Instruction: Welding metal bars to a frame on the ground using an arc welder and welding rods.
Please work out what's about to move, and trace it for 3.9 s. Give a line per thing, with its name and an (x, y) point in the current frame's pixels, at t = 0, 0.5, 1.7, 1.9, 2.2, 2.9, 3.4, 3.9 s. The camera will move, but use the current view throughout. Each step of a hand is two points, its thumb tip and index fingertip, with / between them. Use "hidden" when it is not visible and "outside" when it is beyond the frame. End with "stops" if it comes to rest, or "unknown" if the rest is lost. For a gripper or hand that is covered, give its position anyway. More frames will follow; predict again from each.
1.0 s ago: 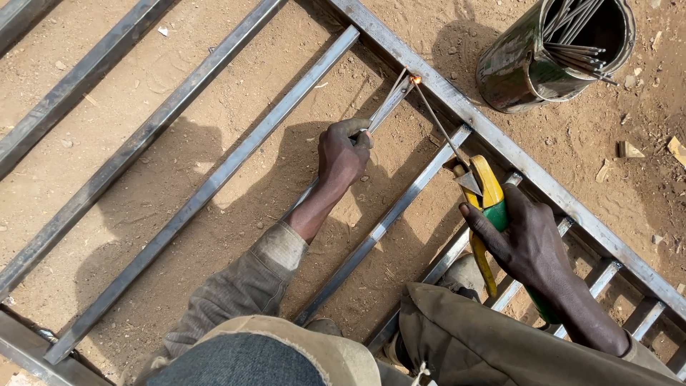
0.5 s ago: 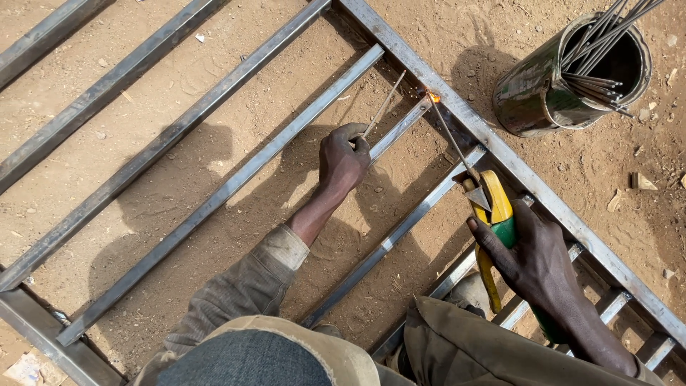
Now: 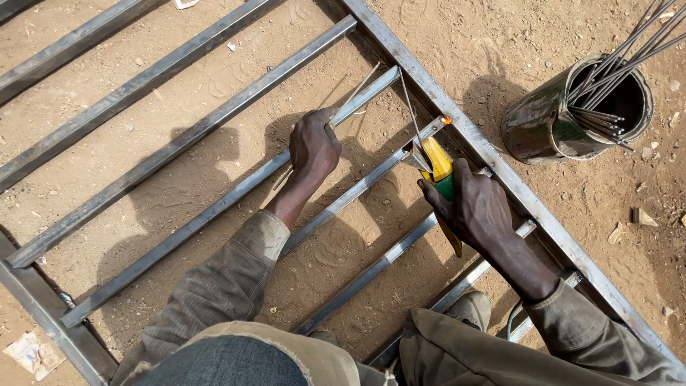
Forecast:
spare welding rod: (336, 113) (331, 112) (309, 148) stops
right hand: (425, 182)/(452, 179) (415, 185)/(446, 177) (414, 196)/(444, 186) stops

